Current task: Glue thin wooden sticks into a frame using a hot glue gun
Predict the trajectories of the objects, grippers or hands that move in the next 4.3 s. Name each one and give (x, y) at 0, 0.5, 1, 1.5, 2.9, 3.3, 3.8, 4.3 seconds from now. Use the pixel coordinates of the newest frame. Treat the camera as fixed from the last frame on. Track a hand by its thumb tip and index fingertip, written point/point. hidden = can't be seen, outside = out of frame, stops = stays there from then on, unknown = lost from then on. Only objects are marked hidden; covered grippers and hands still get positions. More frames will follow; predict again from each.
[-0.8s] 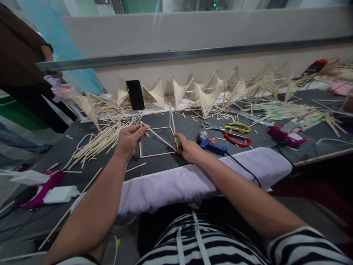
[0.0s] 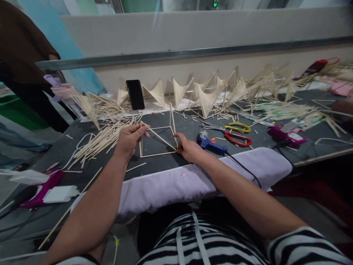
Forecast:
left hand: (147, 128)/(150, 129) (147, 128)/(149, 130) (147, 129)/(149, 132) (128, 125)/(134, 124) (144, 133)/(144, 132) (141, 133)/(142, 132) (140, 139)/(143, 137) (140, 145)/(140, 142)
right hand: (180, 151)/(174, 137) (179, 151)/(174, 137) (179, 151)/(175, 137) (180, 151)/(174, 137) (178, 146)/(176, 136) (176, 134)/(178, 127) (178, 147)/(177, 137) (174, 151)/(171, 152)

